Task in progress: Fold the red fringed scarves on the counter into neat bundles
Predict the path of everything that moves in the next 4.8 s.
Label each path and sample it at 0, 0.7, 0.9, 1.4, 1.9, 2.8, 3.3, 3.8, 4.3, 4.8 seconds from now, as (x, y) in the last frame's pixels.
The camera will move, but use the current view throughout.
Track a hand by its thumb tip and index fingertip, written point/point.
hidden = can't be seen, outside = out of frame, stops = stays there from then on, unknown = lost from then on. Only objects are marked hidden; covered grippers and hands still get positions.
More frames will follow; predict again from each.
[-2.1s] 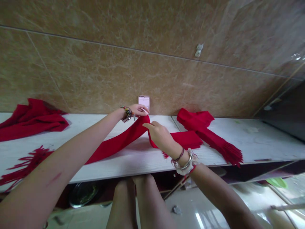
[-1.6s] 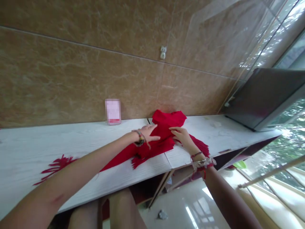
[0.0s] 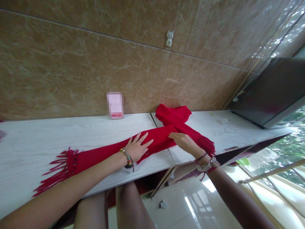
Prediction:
red fringed scarf: (148, 141) (132, 144) (124, 149) (130, 145) (137, 144) (156, 137) (158, 138) (152, 140) (160, 138) (117, 135)
left hand: (145, 149)/(152, 141) (126, 159)/(131, 146) (106, 155)/(111, 146) (83, 158)/(81, 156) (88, 142)/(90, 141) (147, 137)/(146, 124) (144, 131)/(144, 126) (141, 147)/(146, 134) (158, 150)/(156, 131) (101, 145)/(109, 132)
right hand: (174, 139)/(166, 137) (158, 137)/(154, 133) (136, 146)/(133, 140) (90, 167)/(89, 166) (87, 153)/(89, 154) (177, 124)/(178, 126) (178, 131)/(180, 132) (155, 143)/(152, 133) (164, 141)/(164, 130) (142, 133)/(142, 128)

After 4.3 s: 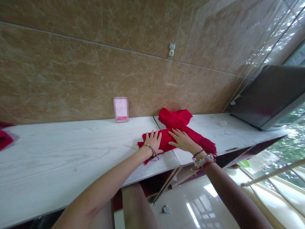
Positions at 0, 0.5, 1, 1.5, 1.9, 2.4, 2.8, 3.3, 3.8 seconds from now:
red fringed scarf: (164, 140) (124, 137) (115, 138) (113, 134) (112, 135) (111, 134) (111, 134) (106, 131) (106, 140)
left hand: (163, 152)/(161, 134) (109, 147)/(116, 134) (108, 150)/(110, 133) (101, 151)/(105, 132) (95, 153)/(103, 134) (95, 140)/(96, 130) (96, 142)/(97, 128) (90, 138)/(92, 129) (75, 149)/(88, 140)
right hand: (168, 143)/(168, 132) (147, 135)/(147, 130) (120, 142)/(121, 129) (128, 135)/(126, 123) (123, 141)/(123, 127) (126, 139)/(132, 136) (129, 133)/(128, 133) (136, 129)/(133, 128) (147, 142)/(140, 141)

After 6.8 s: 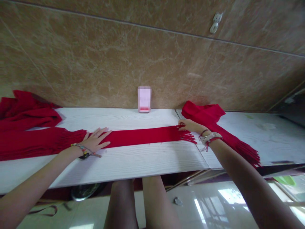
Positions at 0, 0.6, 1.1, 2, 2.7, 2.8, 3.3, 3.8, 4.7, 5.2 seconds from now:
red fringed scarf: (112, 139) (99, 141) (98, 142) (109, 141) (68, 143) (47, 142) (40, 144) (47, 144) (94, 142) (110, 138)
right hand: (180, 129)/(178, 128) (122, 147)/(120, 145) (122, 142)/(120, 143) (147, 139)/(145, 132) (72, 143)/(71, 133) (48, 150)/(46, 136) (51, 146)/(44, 146) unknown

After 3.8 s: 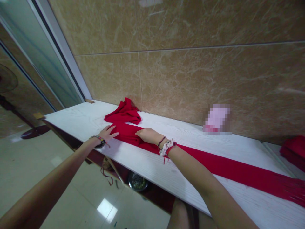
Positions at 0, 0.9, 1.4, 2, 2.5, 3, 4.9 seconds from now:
red fringed scarf: (131, 135) (170, 149) (187, 152) (181, 152) (180, 152) (189, 157) (190, 155)
left hand: (117, 133)/(114, 126) (131, 131)/(134, 128) (156, 139)/(159, 137) (140, 142)/(141, 132) (134, 133)/(137, 128) (136, 142)/(139, 141) (179, 156)/(184, 151)

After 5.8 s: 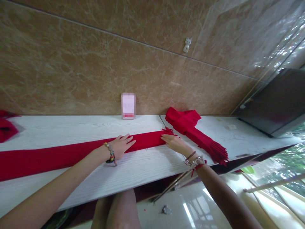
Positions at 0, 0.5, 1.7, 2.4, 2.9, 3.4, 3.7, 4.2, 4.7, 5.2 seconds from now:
red fringed scarf: (98, 149) (86, 152) (94, 150) (91, 152) (91, 152) (92, 151) (94, 151) (93, 151) (91, 151) (89, 151)
left hand: (121, 152)/(136, 142) (114, 146)/(133, 140) (115, 151)/(130, 145) (112, 150)/(126, 144) (110, 150)/(126, 145) (114, 156)/(126, 145) (111, 152)/(126, 145) stops
right hand: (167, 142)/(160, 140) (166, 139)/(160, 137) (159, 133)/(158, 133) (159, 138)/(158, 132) (165, 138)/(162, 140) (165, 135)/(161, 135) (171, 131)/(169, 133) (169, 135)/(166, 136) (168, 141)/(165, 139) (169, 136)/(164, 133)

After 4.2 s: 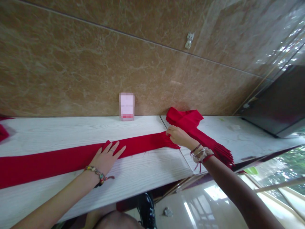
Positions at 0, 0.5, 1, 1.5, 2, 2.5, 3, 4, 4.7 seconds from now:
red fringed scarf: (88, 156) (86, 155) (84, 156) (73, 159) (89, 152) (87, 153) (88, 155) (88, 156) (92, 154)
left hand: (108, 157)/(124, 148) (109, 154)/(125, 147) (109, 156)/(125, 147) (106, 157)/(113, 141) (75, 160)/(92, 146) (63, 152)/(82, 143) (63, 160)/(86, 148) (66, 175)/(87, 150) (101, 163)/(110, 151)
right hand: (170, 137)/(167, 138) (169, 143)/(165, 141) (170, 138)/(164, 134) (157, 138)/(155, 131) (147, 150)/(144, 138) (146, 148)/(139, 145) (150, 142)/(139, 141) (159, 145)/(148, 142) (151, 143)/(144, 138)

